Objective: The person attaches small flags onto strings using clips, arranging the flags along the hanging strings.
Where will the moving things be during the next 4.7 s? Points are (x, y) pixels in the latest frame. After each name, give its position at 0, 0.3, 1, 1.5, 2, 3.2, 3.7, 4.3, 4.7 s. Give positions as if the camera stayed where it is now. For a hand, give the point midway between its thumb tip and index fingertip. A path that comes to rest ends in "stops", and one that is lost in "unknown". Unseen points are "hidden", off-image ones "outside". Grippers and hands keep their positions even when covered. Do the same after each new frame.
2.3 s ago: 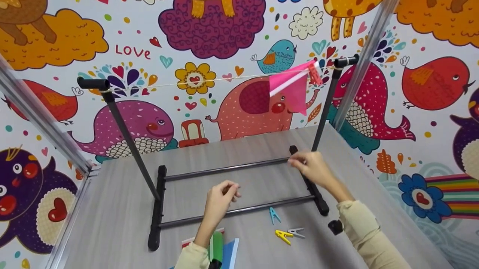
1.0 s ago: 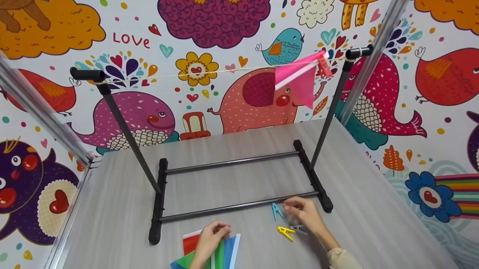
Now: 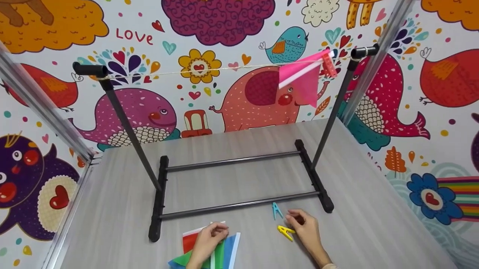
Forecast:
green pennant flag: (216, 256) (216, 256) (216, 256) (216, 256) (216, 256) (211, 252) (209, 255) (209, 251) (215, 239)
gray clothespin: hidden hidden (296, 229) (297, 224) (299, 223) (299, 219) stops
left hand: (228, 233) (227, 232) (226, 234) (226, 233) (226, 234) (215, 234) (213, 234) (206, 224) (204, 224)
right hand: (287, 217) (289, 220) (296, 232) (296, 228) (298, 225) (304, 221) (303, 215) stops

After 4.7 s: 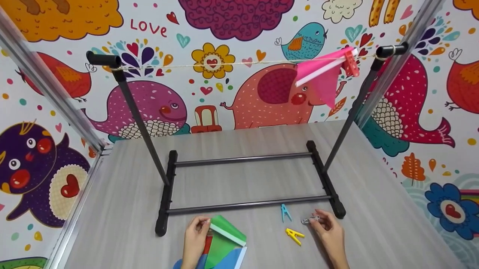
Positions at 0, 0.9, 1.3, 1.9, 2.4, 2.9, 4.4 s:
green pennant flag: (222, 240) (226, 234) (231, 234) (231, 233) (231, 233) (231, 235) (234, 230)

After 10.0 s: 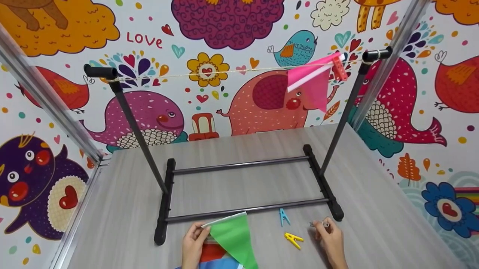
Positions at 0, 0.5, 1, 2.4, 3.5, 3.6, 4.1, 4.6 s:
gray clothespin: (317, 224) (317, 223) (313, 221) (309, 224) (311, 220) (312, 219) (311, 217) (311, 208)
left hand: (208, 228) (208, 229) (208, 228) (208, 228) (208, 228) (208, 228) (206, 226) (207, 218)
right hand: (318, 228) (319, 227) (314, 225) (316, 230) (317, 226) (317, 226) (315, 221) (316, 209)

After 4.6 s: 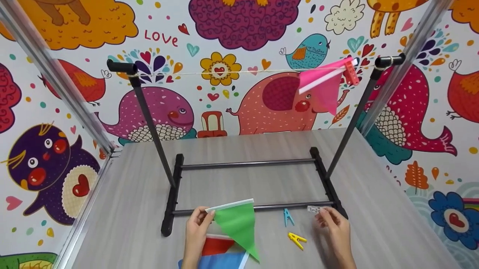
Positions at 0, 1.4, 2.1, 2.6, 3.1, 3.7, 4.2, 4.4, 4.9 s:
green pennant flag: (237, 223) (252, 216) (262, 189) (264, 157) (271, 124) (273, 106) stops
gray clothespin: (315, 210) (326, 145) (324, 103) (320, 86) (317, 73) (312, 66) (308, 68) (306, 70) (303, 70)
left hand: (213, 213) (225, 202) (237, 171) (237, 142) (246, 108) (249, 93) stops
right hand: (320, 211) (337, 149) (338, 102) (331, 84) (326, 69) (318, 63) (314, 66) (312, 66) (309, 68)

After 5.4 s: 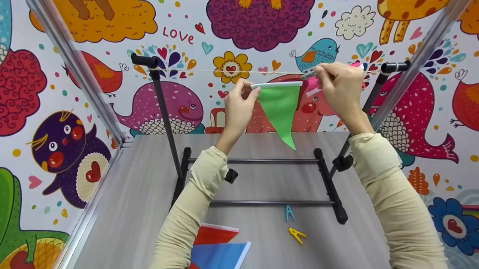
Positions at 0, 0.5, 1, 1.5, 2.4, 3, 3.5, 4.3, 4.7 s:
green pennant flag: (280, 106) (279, 104) (282, 103) (283, 102) (286, 95) (291, 89) stops
left hand: (258, 91) (256, 90) (260, 88) (263, 86) (256, 92) (246, 122) (235, 154) (237, 197) (238, 208)
right hand: (315, 71) (313, 73) (313, 73) (312, 74) (312, 75) (309, 102) (300, 151) (292, 202) (292, 212)

